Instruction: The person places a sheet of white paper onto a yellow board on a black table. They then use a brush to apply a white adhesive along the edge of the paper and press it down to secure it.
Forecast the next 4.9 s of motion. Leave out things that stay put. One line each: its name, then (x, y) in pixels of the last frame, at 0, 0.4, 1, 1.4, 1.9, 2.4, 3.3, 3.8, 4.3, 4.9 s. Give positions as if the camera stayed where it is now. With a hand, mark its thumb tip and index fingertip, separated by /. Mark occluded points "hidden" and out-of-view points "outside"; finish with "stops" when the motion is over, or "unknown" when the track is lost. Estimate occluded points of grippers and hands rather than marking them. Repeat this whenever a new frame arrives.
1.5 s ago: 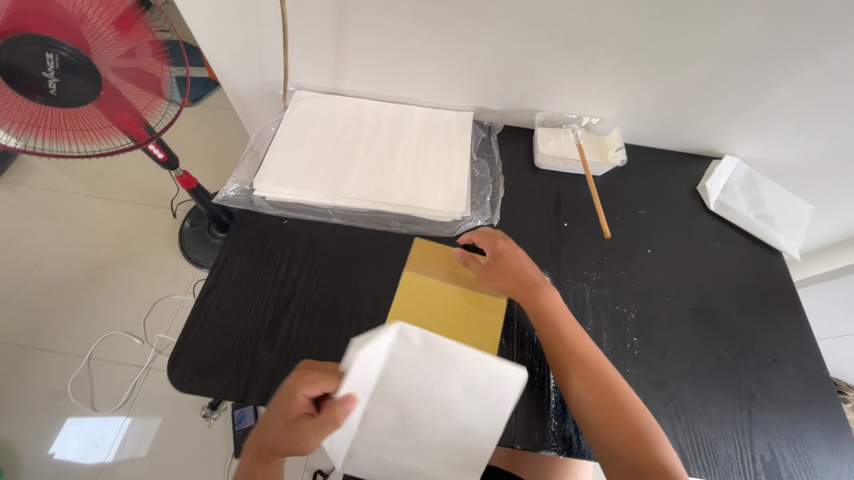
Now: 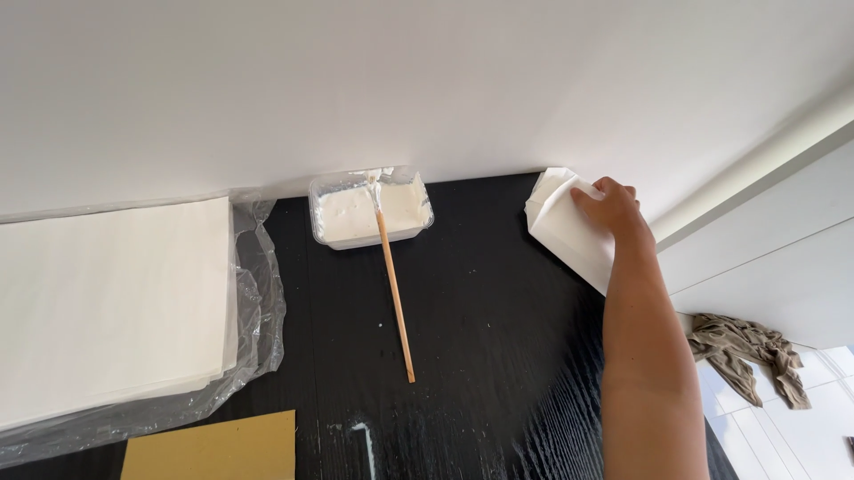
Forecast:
yellow folding board: (211, 456) (211, 456) outside outside outside outside outside (261, 459) (261, 452) (254, 467)
folded white paper bag: (574, 229) (550, 214) (547, 231) stops
right hand: (573, 190)/(592, 193) (578, 180)/(594, 184) (623, 218)/(660, 203) (578, 404)/(585, 415) outside outside outside outside outside outside

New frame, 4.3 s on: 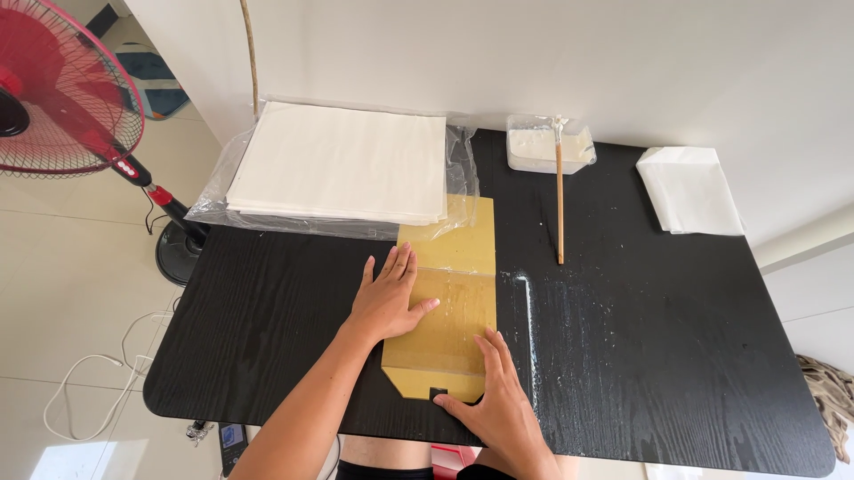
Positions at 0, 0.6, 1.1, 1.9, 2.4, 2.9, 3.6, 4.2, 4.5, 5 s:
yellow folding board: (444, 296) (445, 300) (445, 301) (445, 306) (450, 309) (447, 301) (446, 275) (445, 298) stops
white paper sheet: (342, 161) (342, 161) (342, 161) (342, 161) (345, 162) (353, 164) (369, 377) (331, 381) (326, 377) (304, 382)
left hand: (436, 299)/(413, 252) (405, 228)/(400, 220) (426, 216)/(412, 216) (418, 205)/(415, 208) (420, 209)/(417, 202) (394, 206)/(379, 216) (385, 414)/(375, 376) (353, 433)/(310, 323) (340, 436)/(304, 339) (318, 391)/(293, 324)
right hand: (438, 398)/(477, 337) (440, 398)/(481, 338) (440, 399)/(482, 341) (438, 402)/(484, 342) (440, 407)/(485, 346) (440, 405)/(479, 340) (451, 408)/(484, 338) (438, 413)/(478, 347) (459, 414)/(473, 353) (480, 373)/(488, 379)

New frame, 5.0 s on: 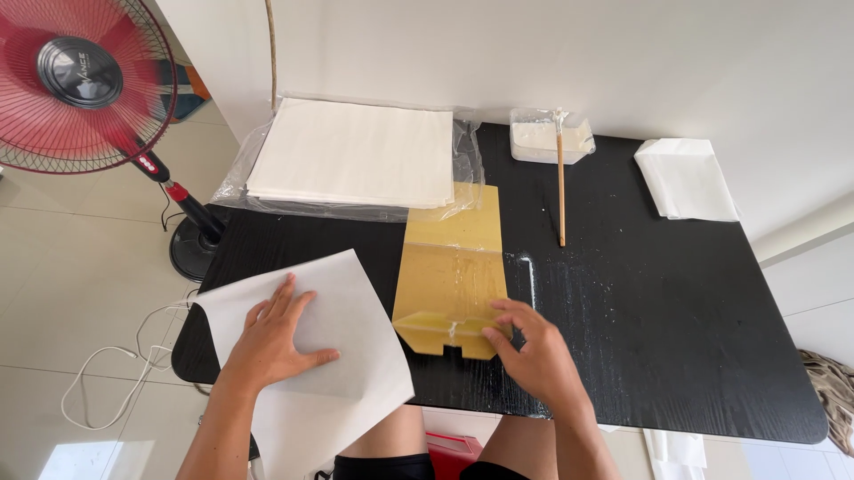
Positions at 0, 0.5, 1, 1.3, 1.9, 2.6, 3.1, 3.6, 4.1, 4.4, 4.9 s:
white paper sheet: (320, 353) (382, 346) (386, 330) (386, 328) stops
left hand: (335, 356)/(311, 295) (392, 344)/(371, 298) (376, 326)/(368, 292) (376, 318)/(376, 284) (377, 310)/(383, 281) (379, 310)/(383, 279) (379, 310)/(383, 280) (379, 311)/(383, 279) (412, 347)/(394, 289) (416, 372)/(394, 295) (415, 370)/(396, 294)
right hand: (488, 331)/(495, 337) (479, 339)/(482, 345) (481, 346)/(485, 350) (480, 348)/(484, 352) (478, 352)/(482, 352) (480, 346)/(482, 351) (483, 350)/(484, 356) (482, 351)/(484, 354) (469, 363)/(479, 345) (467, 362)/(486, 327) (463, 357)/(486, 328)

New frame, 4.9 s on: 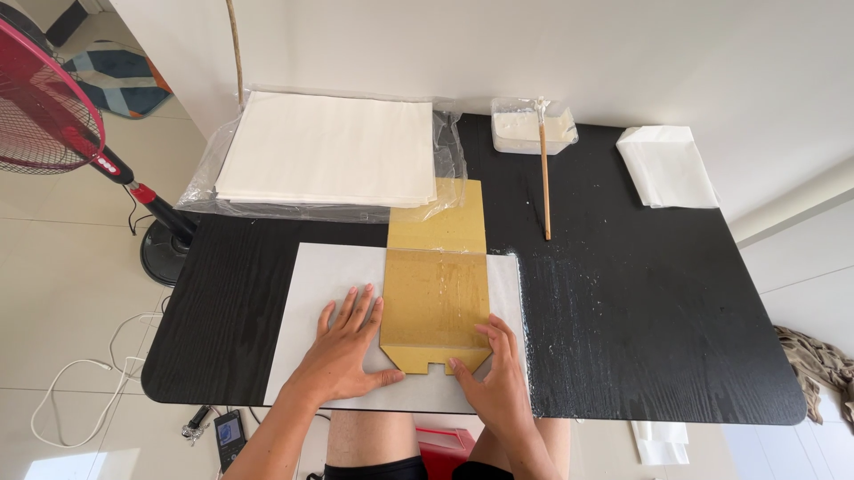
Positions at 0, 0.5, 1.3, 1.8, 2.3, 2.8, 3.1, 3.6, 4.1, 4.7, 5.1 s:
yellow folding board: (435, 275) (436, 275) (437, 274) (435, 277) (436, 276) (437, 275) (448, 276) (439, 230) stops
white paper sheet: (374, 327) (374, 327) (374, 327) (374, 327) (366, 328) (365, 319) (404, 301) (436, 326) stops
left hand: (404, 375)/(381, 298) (403, 370)/(380, 298) (407, 379)/(380, 299) (332, 417)/(302, 323) (354, 365)/(298, 309) (280, 306)/(292, 282) (395, 307)/(401, 277) (441, 291)/(405, 265) (441, 315)/(419, 275) (442, 318)/(423, 283) (429, 391)/(410, 337)
right hand: (453, 360)/(475, 329) (449, 358)/(475, 331) (450, 358)/(477, 329) (449, 360)/(476, 330) (449, 359)/(476, 329) (451, 359)/(478, 330) (451, 359)/(478, 330) (484, 348)/(484, 324) (458, 354)/(468, 329) (441, 305)/(444, 276) (442, 307)/(445, 271)

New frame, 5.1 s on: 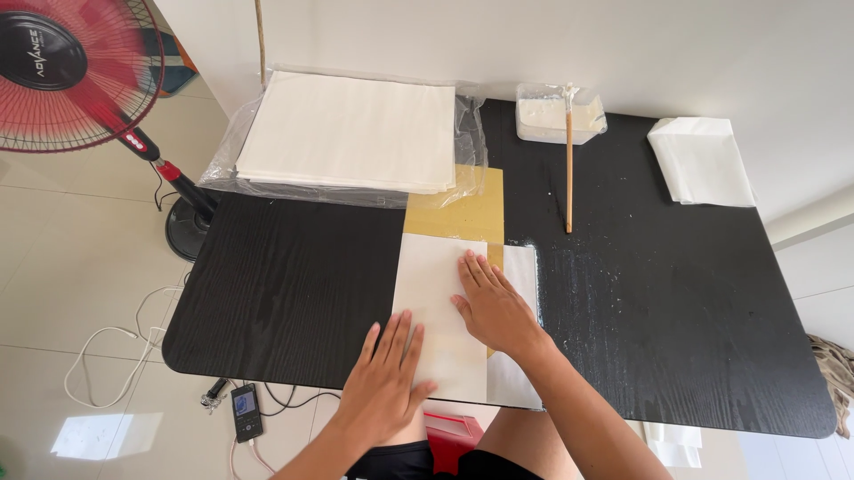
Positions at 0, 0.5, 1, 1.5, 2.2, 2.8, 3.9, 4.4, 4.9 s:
left hand: (437, 381)/(421, 326) (420, 351)/(418, 309) (450, 303)/(438, 259) (469, 357)/(462, 272) (469, 358)/(462, 272) unknown
right hand: (455, 297)/(461, 261) (454, 299)/(461, 260) (457, 302)/(462, 264) (482, 273)/(504, 234) (478, 273)/(500, 229) (513, 282)/(531, 292) (489, 301)/(486, 290) (493, 358)/(493, 316) (491, 409)/(494, 335)

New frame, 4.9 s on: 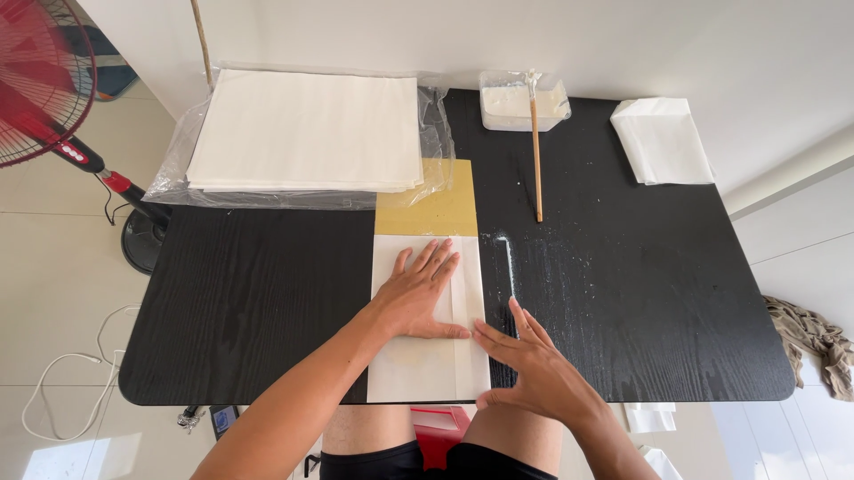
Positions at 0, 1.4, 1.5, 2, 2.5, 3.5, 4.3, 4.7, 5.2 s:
left hand: (472, 335)/(458, 254) (455, 296)/(451, 246) (461, 300)/(465, 257) (484, 302)/(483, 268) (484, 305)/(485, 267) (491, 305)/(498, 262) (493, 306)/(496, 266) (492, 297)/(503, 260) (491, 305)/(495, 263)
right hand: (476, 405)/(473, 330) (483, 374)/(524, 292) (504, 340)/(543, 284) (539, 299)/(573, 261) (526, 294)/(542, 266) (507, 298)/(516, 277) (587, 199)/(578, 184) (542, 152)/(560, 153) (553, 164)/(551, 123)

